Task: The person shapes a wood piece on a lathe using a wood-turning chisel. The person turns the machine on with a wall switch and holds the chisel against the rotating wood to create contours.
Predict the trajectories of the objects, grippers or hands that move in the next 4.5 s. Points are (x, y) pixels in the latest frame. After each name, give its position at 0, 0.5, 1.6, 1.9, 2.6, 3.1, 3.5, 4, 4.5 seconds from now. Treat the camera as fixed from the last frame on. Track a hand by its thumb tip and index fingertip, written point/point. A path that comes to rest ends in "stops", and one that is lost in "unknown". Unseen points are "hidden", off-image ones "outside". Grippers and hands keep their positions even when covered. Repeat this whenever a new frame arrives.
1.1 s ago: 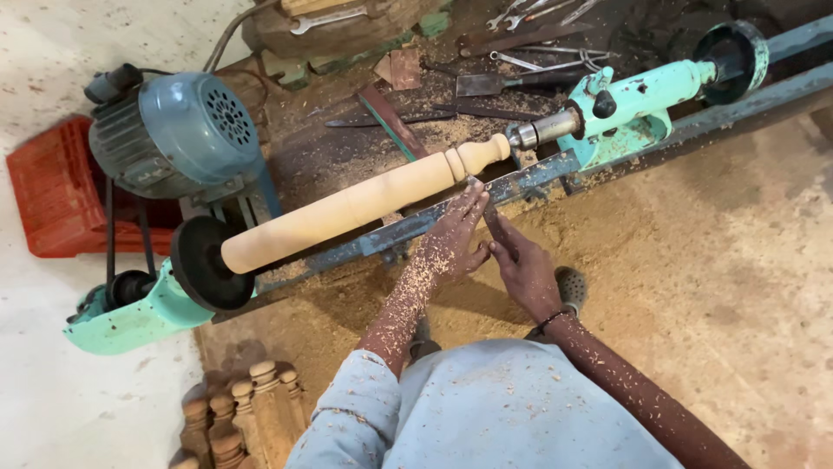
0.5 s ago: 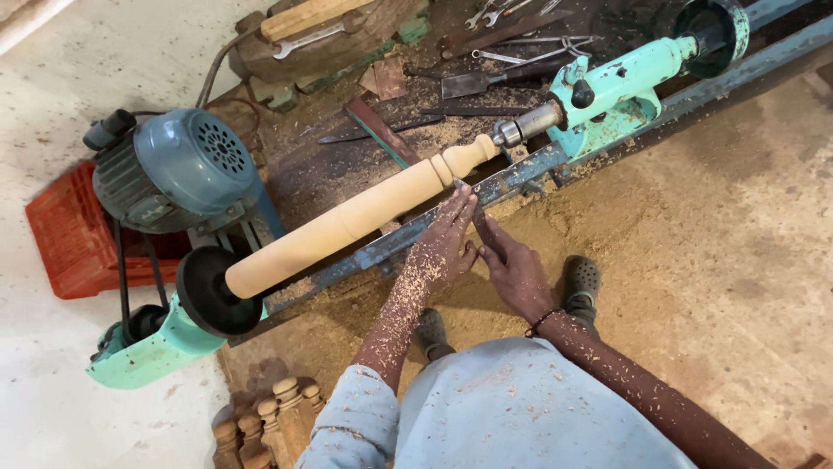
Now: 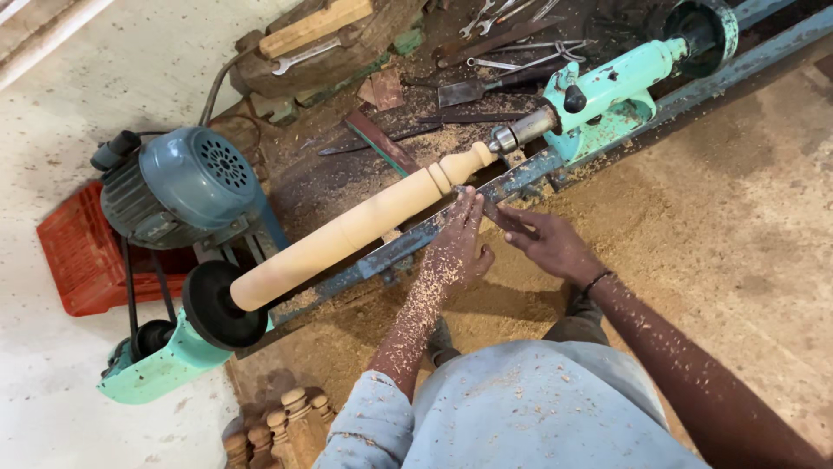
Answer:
flat metal wood-turning chisel: (513, 225) (519, 204) (560, 246) (532, 241) (511, 219) (505, 219) (505, 217) (508, 227) (517, 248)
left hand: (486, 250)/(475, 193) (498, 243)/(479, 188) (525, 255)/(525, 229) (512, 242)/(512, 205) (502, 232)/(485, 196) (501, 229)/(482, 193) (502, 230)/(482, 193) (483, 242)/(477, 195) (477, 218)/(450, 187)
right hand: (501, 238)/(495, 208) (522, 220)/(510, 196) (597, 241)/(610, 197) (533, 257)/(529, 242) (510, 224)/(497, 205) (506, 223)/(494, 203) (505, 221)/(495, 202) (511, 242)/(500, 213) (539, 235)/(507, 233)

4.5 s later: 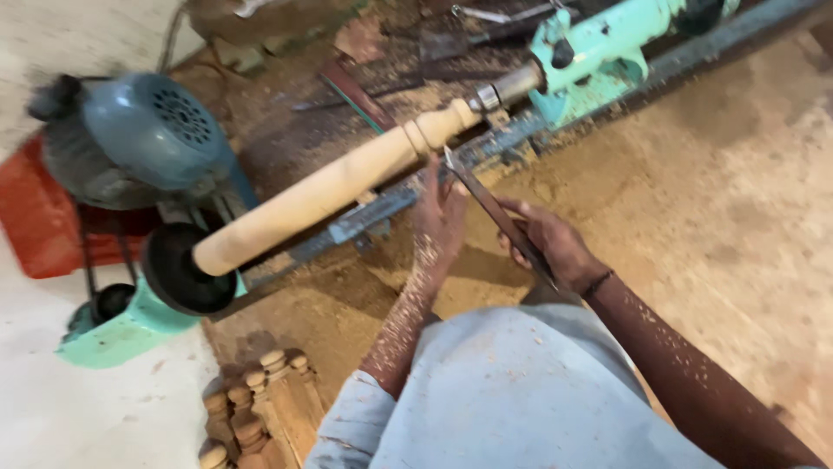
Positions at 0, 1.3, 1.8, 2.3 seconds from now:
flat metal wood-turning chisel: (501, 219) (551, 188) (528, 206) (495, 209)
left hand: (459, 187)/(432, 153) (509, 173)/(509, 165) (514, 162)/(516, 144) (467, 205)/(468, 170)
right hand: (524, 205)/(492, 203) (533, 195)/(538, 205) (510, 213)/(525, 218) (502, 232)/(499, 191)

